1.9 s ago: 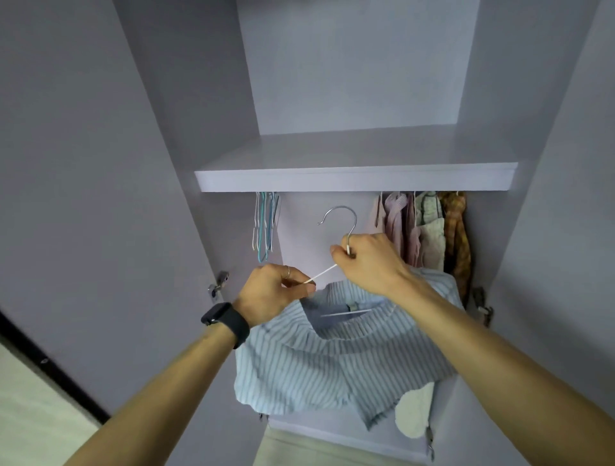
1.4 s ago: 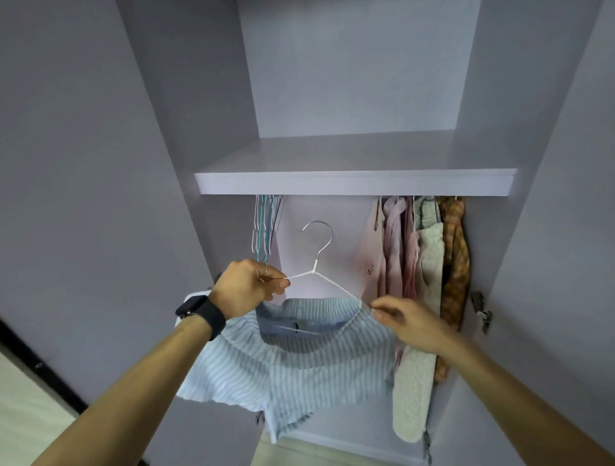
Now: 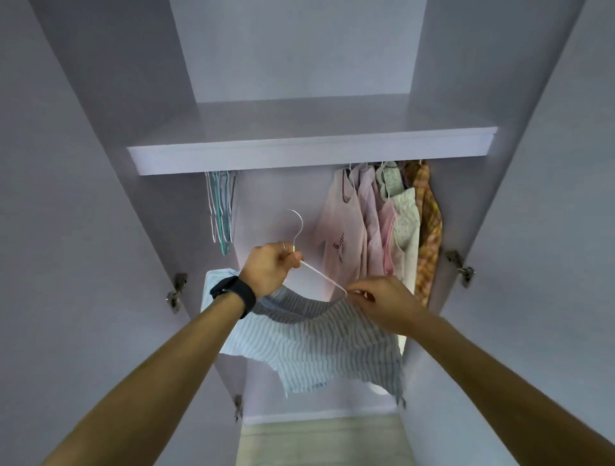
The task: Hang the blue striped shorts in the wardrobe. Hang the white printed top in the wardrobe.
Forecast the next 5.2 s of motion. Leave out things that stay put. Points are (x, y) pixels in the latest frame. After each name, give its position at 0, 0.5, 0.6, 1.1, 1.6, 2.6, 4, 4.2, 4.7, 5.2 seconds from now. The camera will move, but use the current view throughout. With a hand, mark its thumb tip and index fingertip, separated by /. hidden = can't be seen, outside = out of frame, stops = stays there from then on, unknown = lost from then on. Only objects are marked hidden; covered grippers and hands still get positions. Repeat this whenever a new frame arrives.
blue striped shorts: (307, 344) (334, 333) (335, 322) (321, 279) (321, 238) (334, 247) stops
white wire hanger: (297, 261) (304, 244) (304, 237) (313, 209) (321, 174) (336, 184) stops
left hand: (299, 253)/(298, 262) (270, 211)/(268, 173) (268, 195)/(267, 152) (270, 183)/(266, 152) (267, 184)/(263, 155) (278, 190)/(266, 153) outside outside outside unknown
right hand: (350, 293)/(345, 290) (342, 273)/(340, 280) (338, 264)/(337, 268) (329, 239)/(329, 239) (329, 205)/(329, 208) (345, 237)/(351, 218) unknown

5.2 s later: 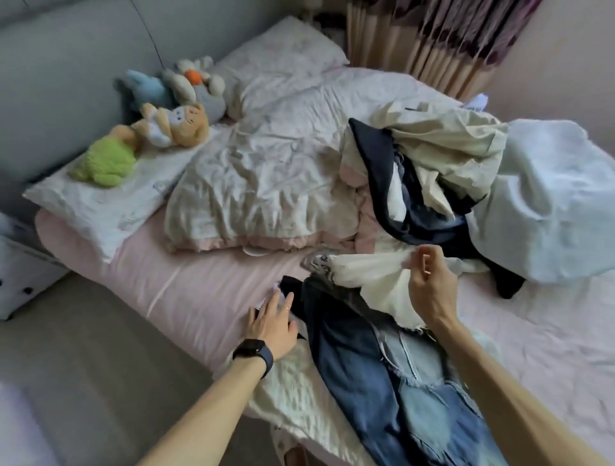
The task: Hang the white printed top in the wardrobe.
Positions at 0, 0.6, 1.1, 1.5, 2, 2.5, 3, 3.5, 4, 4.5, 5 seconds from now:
white top with blue print: (389, 281) (439, 289) (212, 236) hidden hidden hidden outside hidden hidden hidden hidden
left hand: (293, 317)/(290, 289) (327, 247)/(323, 252) unknown
right hand: (414, 253)/(412, 256) outside (414, 68)/(408, 70) unknown

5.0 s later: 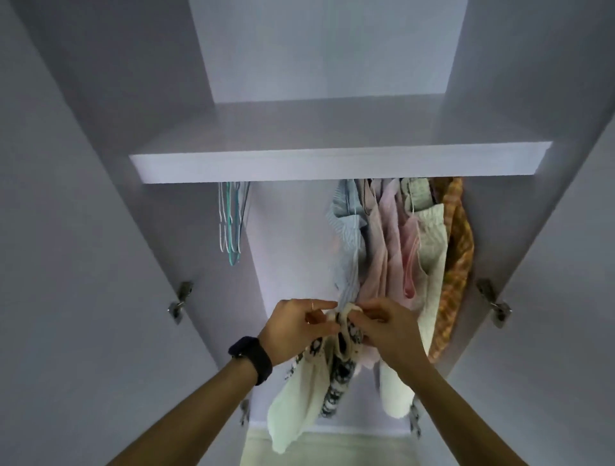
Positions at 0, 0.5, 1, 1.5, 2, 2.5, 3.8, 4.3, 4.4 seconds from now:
white top with blue print: (322, 370) (258, 370) (170, 336) (179, 349) (193, 363) (300, 448) (359, 465) (340, 406) (336, 391)
white wire hanger: hidden hidden (234, 201) (251, 205) (273, 261) (299, 349) (352, 347) (402, 274) (403, 286)
left hand: (339, 328)/(340, 306) (222, 312)/(222, 309) (118, 282)/(125, 274) (123, 281)/(129, 282) (177, 295)/(188, 289) (274, 373)/(278, 371) (329, 348)/(334, 347) (245, 355)/(246, 358) (238, 358)/(238, 360)
right hand: (349, 313)/(352, 309) (276, 307)/(271, 306) (231, 233)/(243, 233) (255, 213)/(255, 224) (304, 299)/(317, 325) (361, 417)/outside (334, 376)/(340, 365) (394, 290)/(400, 300) (390, 291)/(397, 302)

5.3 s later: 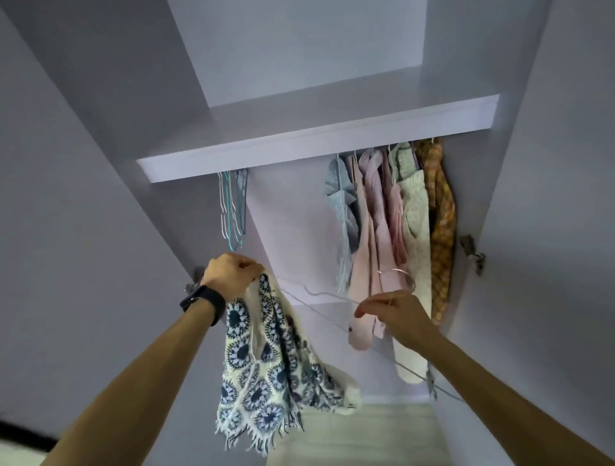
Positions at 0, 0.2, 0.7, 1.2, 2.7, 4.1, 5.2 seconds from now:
white top with blue print: (269, 360) (274, 351) (298, 344) (304, 363) (269, 301) (286, 295) (280, 314)
white wire hanger: (370, 315) (361, 320) (346, 315) (333, 315) (249, 219) (276, 218) (259, 246)
left hand: (261, 264)/(262, 271) (280, 266)/(280, 271) (265, 266)/(265, 269) (309, 276)/(310, 281) (198, 222)/(198, 223) (233, 267)/(236, 265) (266, 244)/(264, 255)
right hand: (363, 306)/(355, 314) (354, 315)/(347, 323) (344, 307)/(336, 319) (322, 305)/(322, 315) (355, 246)/(360, 238) (312, 227)/(316, 232) (314, 255)/(313, 259)

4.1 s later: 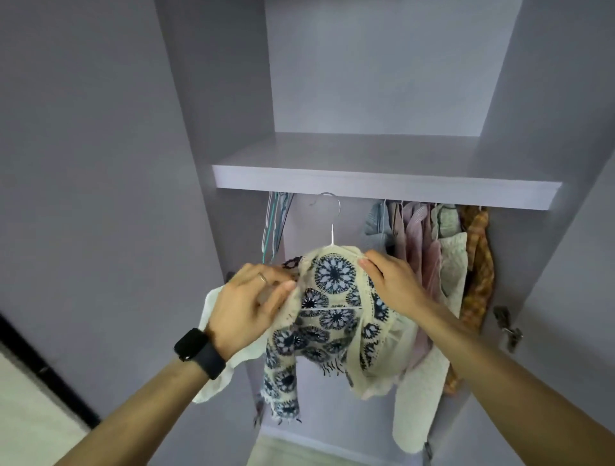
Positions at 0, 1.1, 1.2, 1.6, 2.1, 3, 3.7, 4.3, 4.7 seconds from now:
white top with blue print: (327, 322) (315, 339) (319, 342) (321, 360) (317, 341) (335, 351) (327, 370) (330, 364) (318, 317)
white wire hanger: (332, 247) (310, 269) (310, 272) (308, 273) (331, 267) (343, 274) (339, 302) (333, 290) (326, 259)
left hand: (291, 283)/(291, 282) (317, 268)/(315, 279) (318, 272)/(317, 282) (313, 268)/(309, 281) (306, 276)/(284, 277) (296, 283)/(296, 283) (340, 294)/(340, 300) (326, 287)/(325, 273) (305, 228)/(313, 192)
right hand: (360, 262)/(362, 268) (357, 289)/(354, 293) (361, 280)/(359, 288) (354, 302)/(348, 301) (358, 287)/(356, 287) (375, 287)/(374, 289) (375, 317)/(372, 312) (360, 308)/(358, 312) (350, 279)/(348, 286)

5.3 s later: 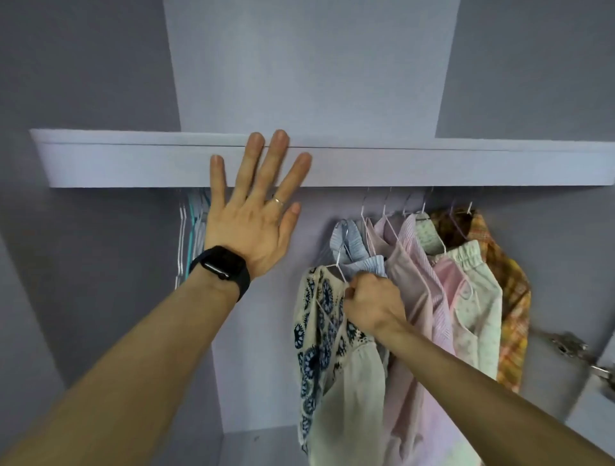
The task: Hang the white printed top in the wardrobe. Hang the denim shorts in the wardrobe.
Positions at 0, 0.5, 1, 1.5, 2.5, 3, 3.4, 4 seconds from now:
white top with blue print: (338, 365) (333, 308) (328, 306) (364, 453) hidden hidden hidden hidden
white wire hanger: (337, 267) (340, 211) (341, 221) (341, 187) hidden hidden hidden hidden
left hand: (293, 199)/(297, 149) (295, 198)/(299, 148) (295, 205)/(298, 152) (397, 308)/(397, 227) unknown
right hand: (352, 290)/(353, 292) (347, 233)/(348, 230) (341, 268)/(344, 252) (560, 390)/(532, 342) unknown

